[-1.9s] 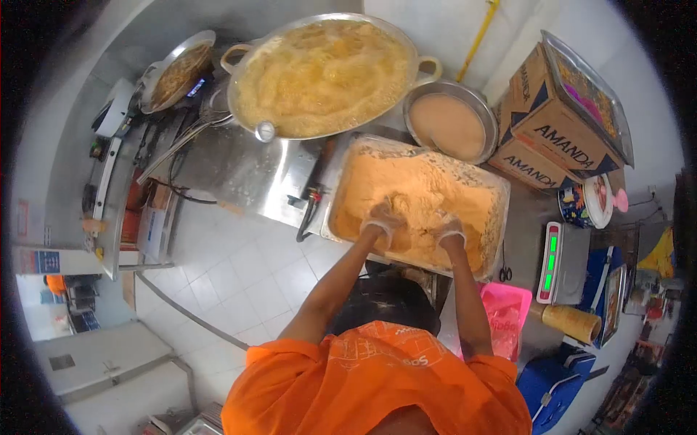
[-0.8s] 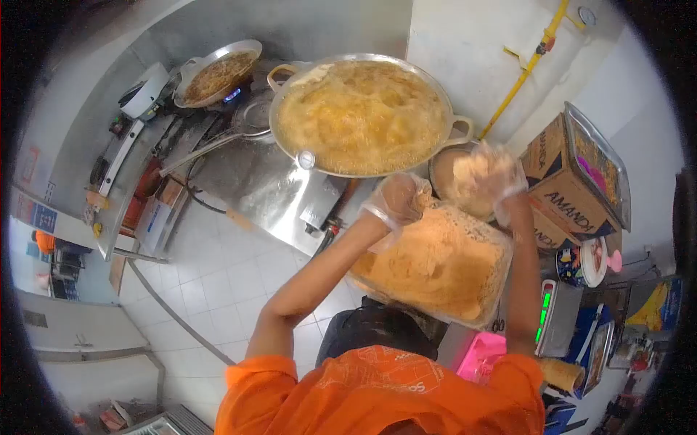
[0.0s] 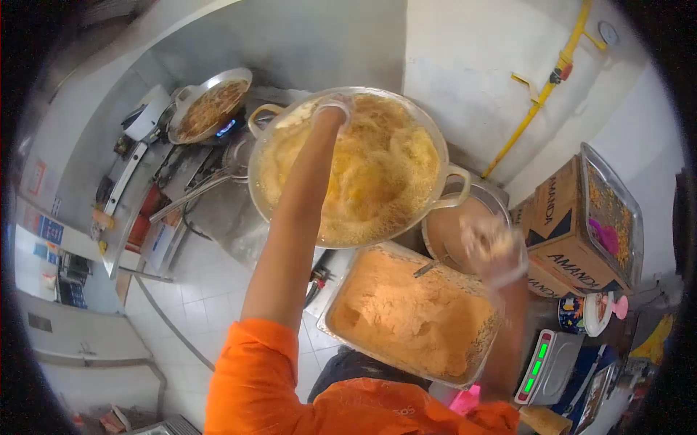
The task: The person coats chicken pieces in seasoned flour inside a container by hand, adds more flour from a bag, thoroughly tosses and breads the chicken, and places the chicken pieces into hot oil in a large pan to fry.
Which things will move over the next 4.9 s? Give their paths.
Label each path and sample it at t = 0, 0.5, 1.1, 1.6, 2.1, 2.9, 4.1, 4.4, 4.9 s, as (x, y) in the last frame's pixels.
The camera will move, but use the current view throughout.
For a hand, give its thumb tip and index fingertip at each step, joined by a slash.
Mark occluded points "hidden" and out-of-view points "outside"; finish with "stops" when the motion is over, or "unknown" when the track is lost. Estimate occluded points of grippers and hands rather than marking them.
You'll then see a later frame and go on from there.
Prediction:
flour-coated chicken piece: hidden hidden hidden (398, 307) (394, 296) (365, 208) hidden hidden hidden
flour-coated chicken piece: hidden hidden hidden (431, 324) (450, 338) (411, 203) hidden hidden hidden
left hand: (341, 107)/(340, 103) (416, 296)/(417, 274) (390, 321)/(396, 310) (398, 317)/(397, 304) (395, 309)/(391, 298) (363, 231)/(352, 205) (394, 317)/(383, 299) (403, 319)/(402, 302) (391, 307)/(390, 295)
right hand: (471, 235)/(472, 223) (438, 332)/(445, 326) (420, 333)/(423, 328) (425, 334)/(434, 326) (441, 344)/(452, 335) (408, 209)/(409, 199) (422, 332)/(424, 328) (433, 312)/(424, 312) (422, 325)/(434, 314)

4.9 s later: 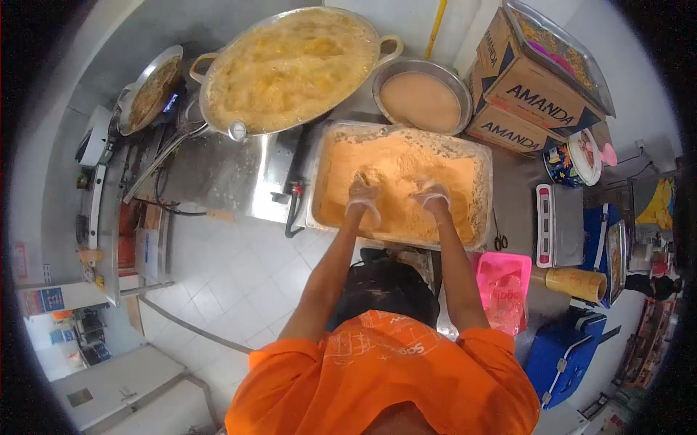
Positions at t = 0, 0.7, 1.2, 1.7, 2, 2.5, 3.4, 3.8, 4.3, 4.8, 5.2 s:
flour-coated chicken piece: (367, 178) (364, 169) (338, 50) (332, 28) hidden hidden hidden hidden hidden hidden hidden
flour-coated chicken piece: (420, 185) (430, 181) (381, 52) (354, 26) hidden hidden hidden hidden hidden hidden hidden
left hand: (375, 191)/(371, 181) (372, 181)/(366, 171) (338, 62)/(324, 47) (332, 38)/(333, 35) (349, 200)/(347, 192) (276, 192)/(280, 194) (380, 200)/(360, 179) (367, 200)/(351, 182) (408, 237)/(400, 216) (239, 257)/(237, 250) (191, 289)/(191, 286)
right hand: (412, 195)/(420, 182) (424, 187)/(429, 181) (393, 49)/(399, 41) (356, 40)/(356, 36) (441, 189)/(443, 181) (452, 231)/(453, 222) (361, 199)/(364, 180) (359, 248)/(374, 218) (401, 197)/(406, 181) (453, 189)/(453, 186) (403, 220)/(403, 218)

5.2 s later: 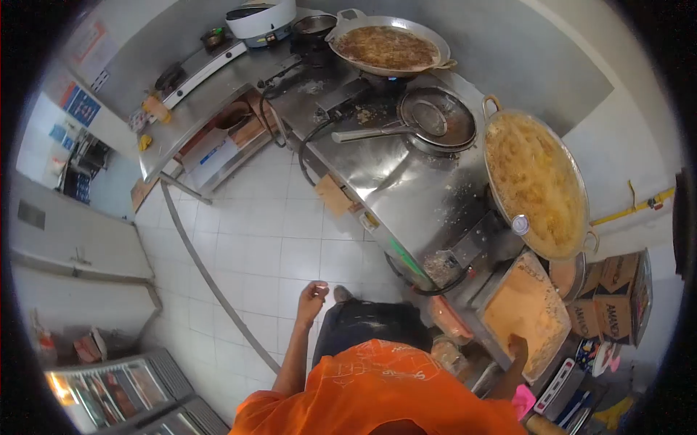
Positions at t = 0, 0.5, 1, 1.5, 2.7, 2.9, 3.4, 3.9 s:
small wire-mesh skimmer: (429, 117) (429, 117) (447, 97) (428, 60) (405, 69) (399, 75) (413, 49) (404, 50)
left hand: (329, 290)/(328, 287) (315, 162)/(323, 165) (236, 237)/(239, 240) (250, 160)/(252, 161) (237, 197)/(239, 200) (230, 205)/(234, 206) (226, 192)/(230, 195) (230, 193)/(235, 194)
right hand: (509, 340)/(511, 339) (391, 124)/(397, 134) (426, 137)/(425, 144) (417, 38)/(420, 37) (386, 57)/(388, 59) (394, 59)/(395, 61) (394, 35)/(398, 33) (389, 50)/(393, 50)

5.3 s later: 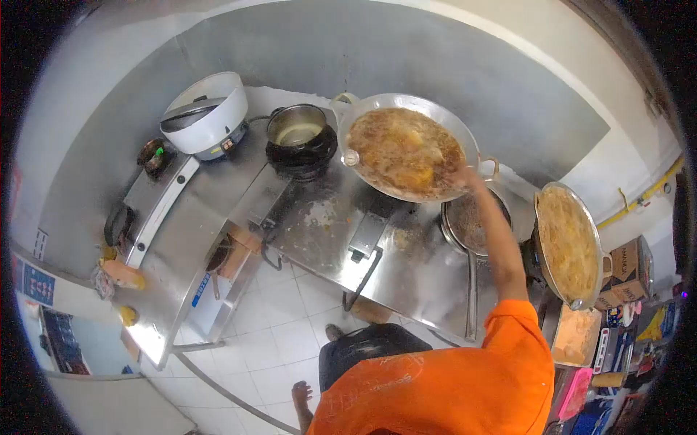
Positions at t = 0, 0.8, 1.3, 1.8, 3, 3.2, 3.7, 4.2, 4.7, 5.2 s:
small wire-mesh skimmer: (444, 174) (465, 153) (478, 126) (500, 228) hidden hidden hidden hidden hidden hidden
left hand: (301, 380)/(302, 378) (324, 398)/(324, 398) (326, 381)/(327, 378) (320, 394)/(319, 394) (250, 434)/(252, 433) (253, 420)/(256, 421) (195, 396)/(200, 396) (191, 395)/(197, 396) (197, 415)/(202, 415) outside
right hand: (448, 176)/(450, 176) (480, 166)/(486, 164) (517, 191)/(514, 177) (423, 248)/(422, 233) (82, 304)/(71, 296) (57, 282)/(48, 272) (43, 258)/(38, 250) (57, 262)/(56, 256) (103, 326)/(105, 324) (128, 415)/(130, 412)

